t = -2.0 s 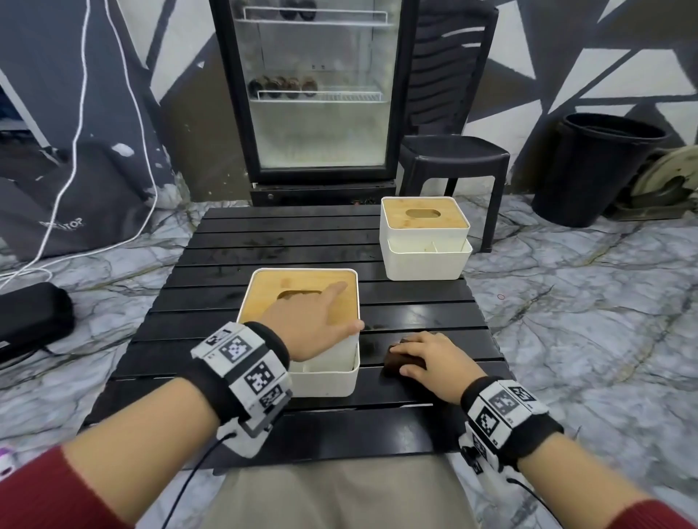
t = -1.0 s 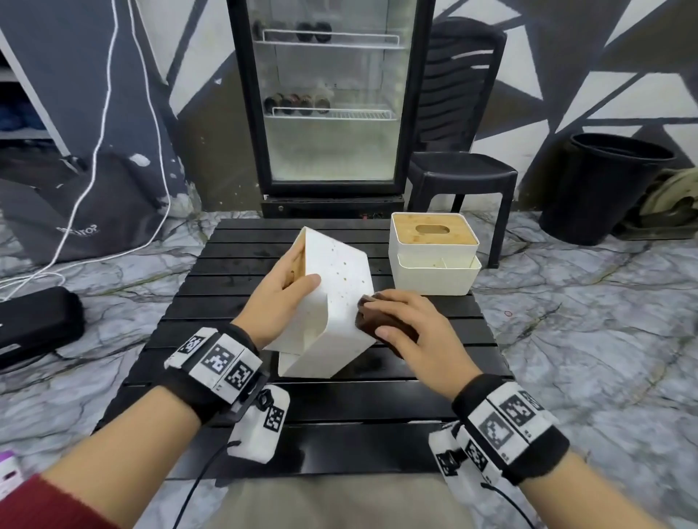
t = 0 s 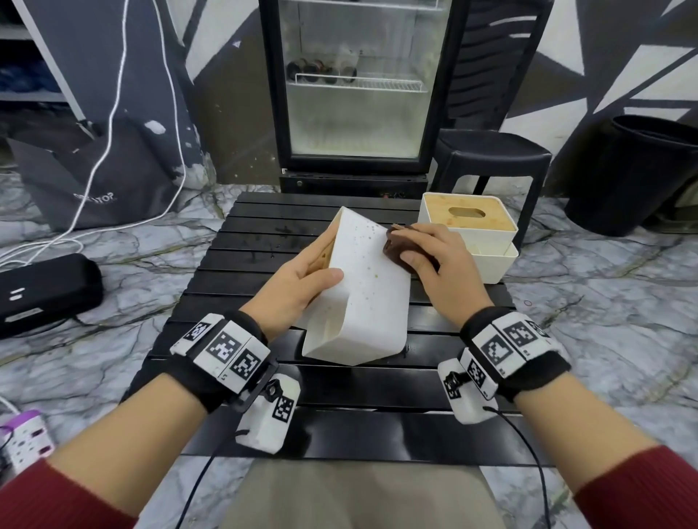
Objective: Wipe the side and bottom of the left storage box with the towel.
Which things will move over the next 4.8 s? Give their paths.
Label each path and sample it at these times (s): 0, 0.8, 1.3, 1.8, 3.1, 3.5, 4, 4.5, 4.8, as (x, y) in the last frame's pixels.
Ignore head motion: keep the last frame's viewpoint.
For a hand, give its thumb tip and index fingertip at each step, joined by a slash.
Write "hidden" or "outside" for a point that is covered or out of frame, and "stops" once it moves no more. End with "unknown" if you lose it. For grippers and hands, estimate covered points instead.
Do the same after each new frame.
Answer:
white storage box with wooden lid: (361, 290) (351, 291) (351, 291) (370, 295) (357, 302) (365, 300) (368, 300) (358, 291) (344, 291)
dark brown towel: (402, 249) (386, 281) (373, 294) (392, 245) (368, 293) (374, 256) (387, 227) (414, 240) (397, 267)
left hand: (343, 277)/(345, 222) (342, 268)/(336, 217) (346, 264)/(344, 216) (360, 286)/(363, 226) (356, 274)/(363, 222) (366, 285)/(366, 226) (361, 294)/(364, 229) (337, 293)/(333, 231) (324, 269)/(318, 218)
right hand: (406, 255)/(394, 233) (393, 289)/(376, 264) (376, 305)/(362, 275) (396, 256)/(387, 230) (373, 305)/(360, 272) (378, 268)/(369, 237) (385, 231)/(381, 209) (411, 246)/(407, 228) (397, 273)/(388, 244)

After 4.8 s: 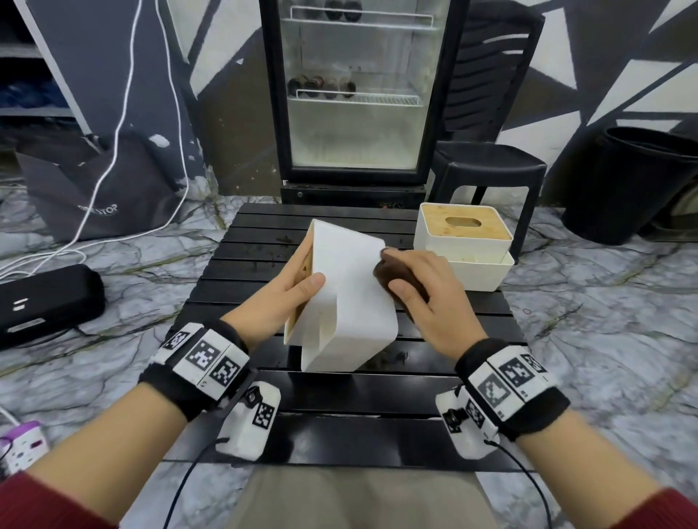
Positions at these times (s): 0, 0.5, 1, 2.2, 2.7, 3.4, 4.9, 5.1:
white storage box with wooden lid: (344, 298) (347, 295) (354, 307) (365, 314) (346, 308) (349, 315) (352, 316) (343, 320)
dark brown towel: (394, 274) (374, 303) (371, 283) (415, 256) (400, 307) (386, 330) (406, 290) (364, 319)
left hand: (324, 276)/(318, 227) (347, 267)/(344, 224) (359, 283)/(365, 236) (349, 317)/(359, 249) (351, 310)/(337, 243) (342, 297)/(354, 260) (347, 299)/(365, 259) (341, 295)/(361, 259)
right hand: (395, 280)/(385, 252) (375, 312)/(367, 279) (374, 289)/(367, 259) (407, 259)/(405, 241) (388, 319)/(384, 284) (382, 338)/(373, 308) (397, 293)/(395, 271) (362, 328)/(358, 297)

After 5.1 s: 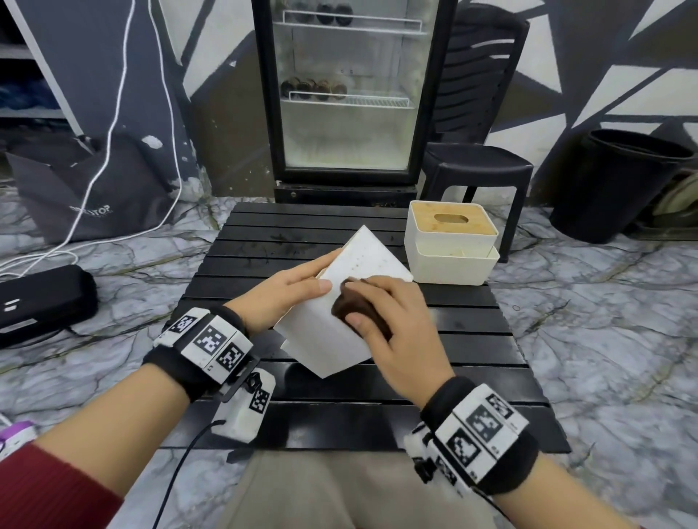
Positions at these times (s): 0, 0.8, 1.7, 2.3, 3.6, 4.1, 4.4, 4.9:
white storage box with wooden lid: (335, 308) (339, 303) (346, 300) (340, 309) (349, 303) (352, 303) (353, 303) (343, 316)
dark brown towel: (354, 305) (371, 274) (408, 261) (363, 299) (388, 237) (404, 253) (421, 273) (362, 293)
left hand: (332, 284)/(351, 250) (330, 287)/(352, 250) (335, 285)/(355, 248) (338, 278)/(360, 250) (344, 288)/(365, 250) (342, 282)/(363, 247) (340, 280)/(361, 248) (350, 277)/(372, 247)
right hand: (352, 314)/(348, 286) (370, 277)/(364, 254) (404, 263)/(401, 255) (361, 305)/(358, 276) (383, 239)/(381, 228) (400, 255)/(395, 249) (418, 274)/(413, 270) (363, 301)/(358, 270)

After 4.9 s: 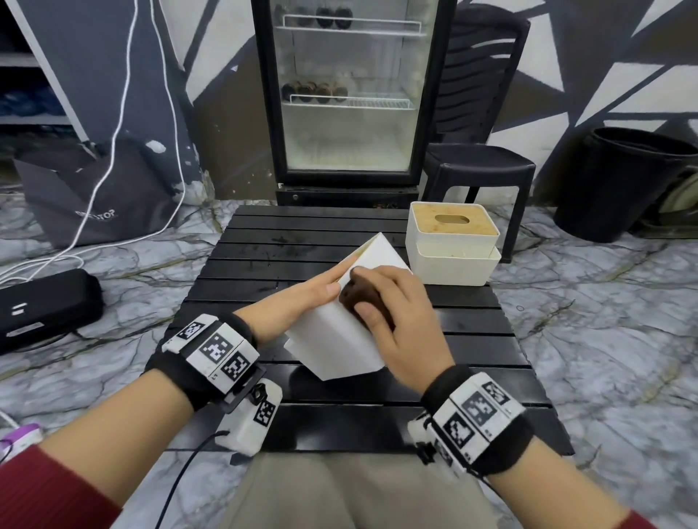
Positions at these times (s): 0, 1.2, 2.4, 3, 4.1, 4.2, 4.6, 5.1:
white storage box with wooden lid: (342, 317) (353, 309) (348, 296) (332, 308) (344, 306) (344, 305) (345, 306) (332, 314)
dark brown towel: (361, 294) (391, 241) (402, 266) (371, 317) (404, 261) (406, 262) (430, 273) (351, 316)
left hand: (349, 279)/(371, 249) (344, 292)/(370, 257) (341, 286)/(350, 226) (329, 278)/(332, 244) (331, 284)/(347, 250) (331, 284)/(347, 250) (335, 281)/(350, 246) (342, 281)/(356, 247)
right hand: (362, 302)/(357, 272) (391, 245)/(387, 229) (397, 273)/(393, 241) (368, 323)/(356, 294) (402, 264)/(397, 250) (404, 261)/(399, 250) (429, 272)/(426, 265) (347, 326)/(348, 290)

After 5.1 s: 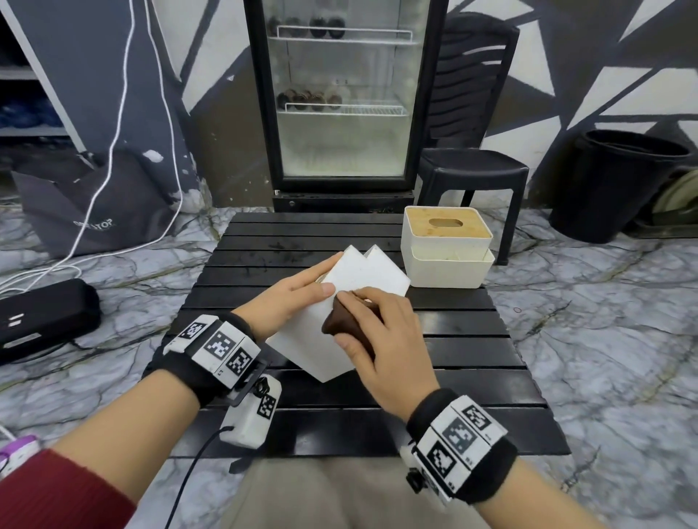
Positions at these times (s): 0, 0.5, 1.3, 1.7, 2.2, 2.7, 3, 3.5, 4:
white storage box with wooden lid: (326, 319) (336, 317) (345, 312) (345, 312) (329, 321) (331, 322) (336, 321) (343, 315) (345, 313)
dark brown towel: (345, 320) (370, 290) (398, 258) (417, 279) (356, 303) (354, 293) (361, 271) (381, 257) (400, 265)
left hand: (335, 286)/(349, 252) (341, 292)/(356, 253) (340, 293)/(358, 254) (339, 287)/(354, 252) (342, 281)/(361, 253) (344, 277)/(367, 253) (340, 283)/(358, 256) stops
right hand: (341, 330)/(342, 295) (370, 290)/(362, 267) (396, 260)/(390, 253) (414, 278)/(410, 272) (354, 309)/(349, 278) (351, 299)/(345, 267) (360, 274)/(354, 247) (379, 260)/(380, 235) (398, 266)/(396, 254)

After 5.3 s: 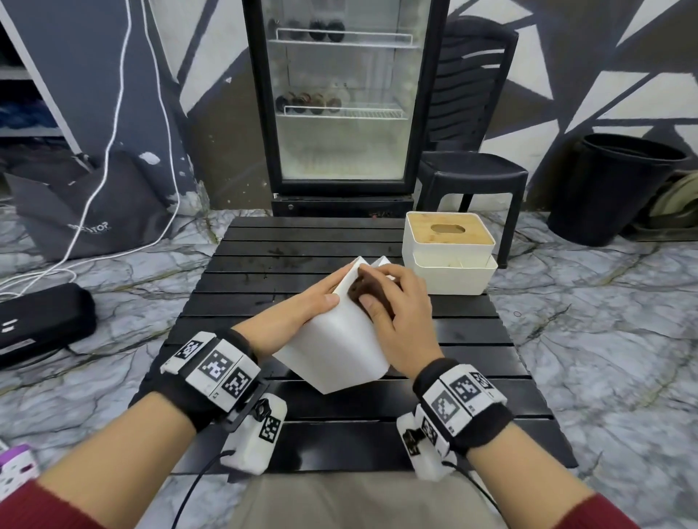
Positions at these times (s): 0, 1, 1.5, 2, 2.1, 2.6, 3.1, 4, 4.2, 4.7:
white storage box with wooden lid: (337, 332) (354, 327) (347, 317) (327, 333) (327, 333) (332, 329) (334, 325) (334, 327) (324, 332) (329, 332)
dark brown towel: (368, 290) (412, 277) (403, 285) (368, 349) (366, 353) (380, 321) (398, 281) (395, 291) (347, 325) (356, 309)
left hand: (344, 294)/(362, 262) (342, 303)/(363, 264) (326, 330)/(335, 261) (320, 317)/(325, 283) (317, 317)/(323, 285) (313, 318)/(329, 281) (312, 317)/(326, 280) (312, 319)/(327, 284) (314, 318)/(328, 283) (318, 320)/(336, 282)
right hand: (367, 294)/(361, 267) (405, 278)/(399, 270) (395, 291)/(393, 259) (362, 359)/(353, 324) (360, 364)/(350, 329) (375, 329)/(365, 303) (392, 284)/(385, 270) (390, 296)/(387, 273) (348, 332)/(338, 303) (356, 314)/(344, 285)

